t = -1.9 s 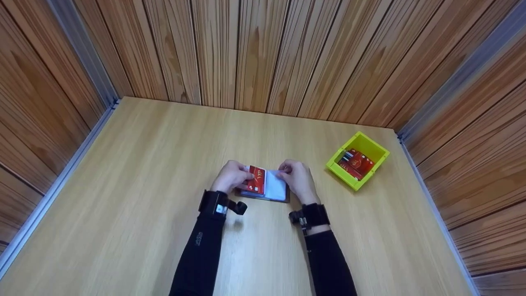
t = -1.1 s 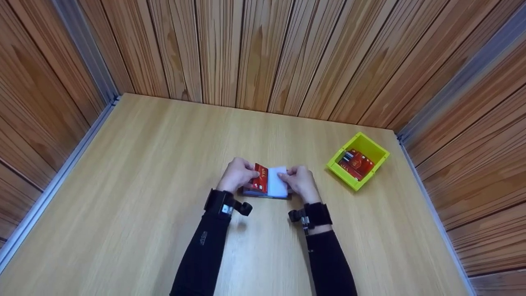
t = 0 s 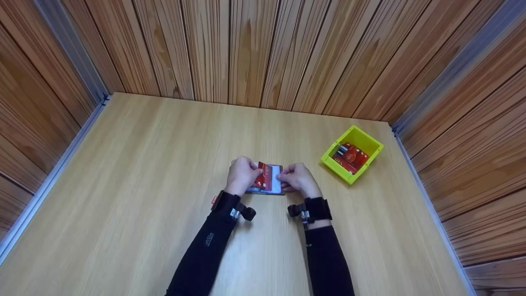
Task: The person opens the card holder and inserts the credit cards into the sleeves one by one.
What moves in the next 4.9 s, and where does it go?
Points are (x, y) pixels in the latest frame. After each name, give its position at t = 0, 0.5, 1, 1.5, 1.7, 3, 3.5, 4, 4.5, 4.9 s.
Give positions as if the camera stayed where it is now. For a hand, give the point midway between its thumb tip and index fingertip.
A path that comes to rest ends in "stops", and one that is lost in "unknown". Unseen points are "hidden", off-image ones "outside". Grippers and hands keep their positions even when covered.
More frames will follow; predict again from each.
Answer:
brown card holder with clear sleeves: (265, 181) (262, 181) (261, 180) (262, 180) (262, 180) (254, 178) (254, 178) (253, 177) (250, 175) (263, 180)
left hand: (263, 172) (265, 175) (267, 176) (266, 175) (265, 175) (278, 179) (278, 184) (279, 185) (279, 185) (270, 176)
right hand: (283, 178) (284, 178) (284, 178) (284, 178) (284, 178) (357, 155) (353, 149) (350, 154) stops

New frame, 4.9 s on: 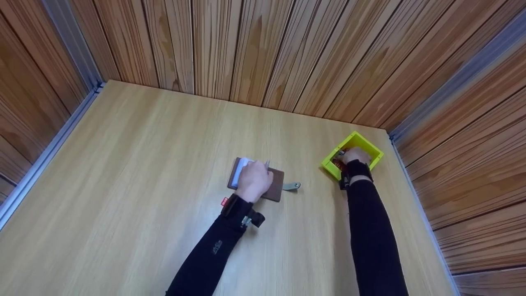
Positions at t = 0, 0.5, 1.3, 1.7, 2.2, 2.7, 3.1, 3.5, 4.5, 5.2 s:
red VIP credit card: hidden (345, 154) (355, 143) (299, 150) (282, 156) (272, 168) (272, 169) (272, 169) (262, 178) (252, 177)
left hand: (271, 177) (272, 172) (255, 166) (248, 171) stops
right hand: (349, 160) (355, 155) (359, 146) (304, 151) (288, 159) (282, 168) (281, 170) (281, 170) (271, 180) (264, 179)

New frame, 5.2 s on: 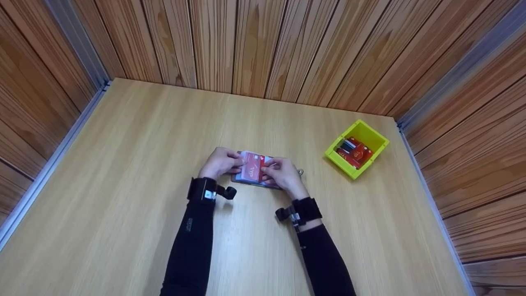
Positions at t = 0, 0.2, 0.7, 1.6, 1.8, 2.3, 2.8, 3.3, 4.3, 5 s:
left hand: (249, 162) (249, 162) (249, 162) (252, 163) (253, 161) (249, 160) (249, 149) (266, 146) (271, 152) (273, 152)
right hand: (267, 170) (265, 169) (265, 171) (265, 171) (265, 172) (268, 172) (285, 160) (348, 140) (352, 149) (358, 146)

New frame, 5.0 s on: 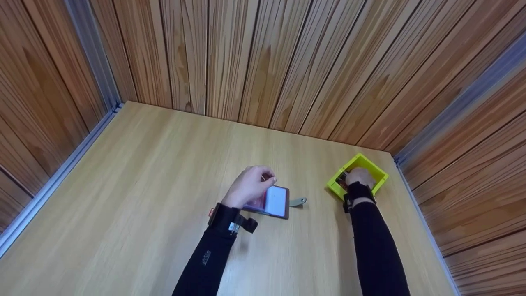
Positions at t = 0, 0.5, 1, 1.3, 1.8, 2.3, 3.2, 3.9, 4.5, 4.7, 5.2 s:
red VIP credit card: hidden hidden hidden hidden (352, 178) (350, 158) (287, 166) (271, 170) (265, 187) stops
left hand: (280, 180) (280, 180) (280, 181) (280, 182) (282, 183) (282, 180) (281, 167) (262, 168) (259, 185) (258, 188) (257, 189)

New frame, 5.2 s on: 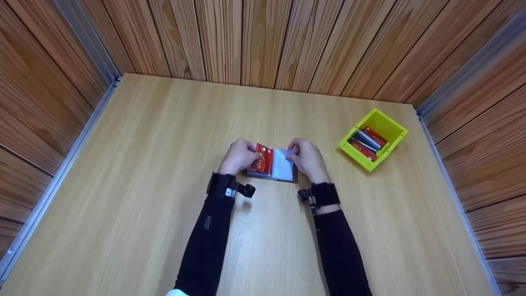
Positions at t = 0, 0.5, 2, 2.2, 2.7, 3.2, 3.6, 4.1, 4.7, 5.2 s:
red VIP credit card: (263, 159) (263, 158) (268, 163) (270, 162) (270, 158) (272, 162) (272, 162) (277, 163) (282, 164) (284, 165)
left hand: (263, 156) (263, 156) (269, 159) (272, 158) (273, 152) (272, 155) (270, 157) (274, 159) (277, 161) (279, 162)
right hand: (292, 154) (290, 150) (294, 163) stops

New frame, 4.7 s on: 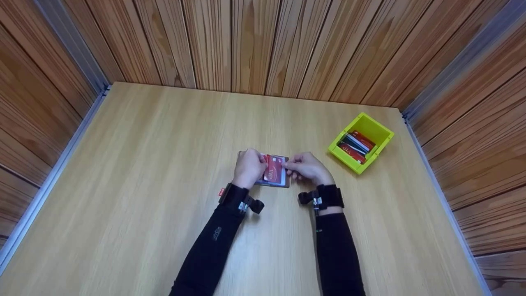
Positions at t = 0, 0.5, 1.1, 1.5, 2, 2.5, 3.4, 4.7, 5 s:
red VIP credit card: hidden hidden hidden hidden hidden hidden (348, 143) (319, 147) (316, 148)
left hand: (269, 166) (271, 167) (272, 168) (272, 170) (278, 167) (278, 165) (274, 167) (283, 176) (283, 176)
right hand: (288, 168) (288, 167) (288, 167) (288, 166) (290, 168) (362, 136) (357, 148) (326, 142) (321, 143)

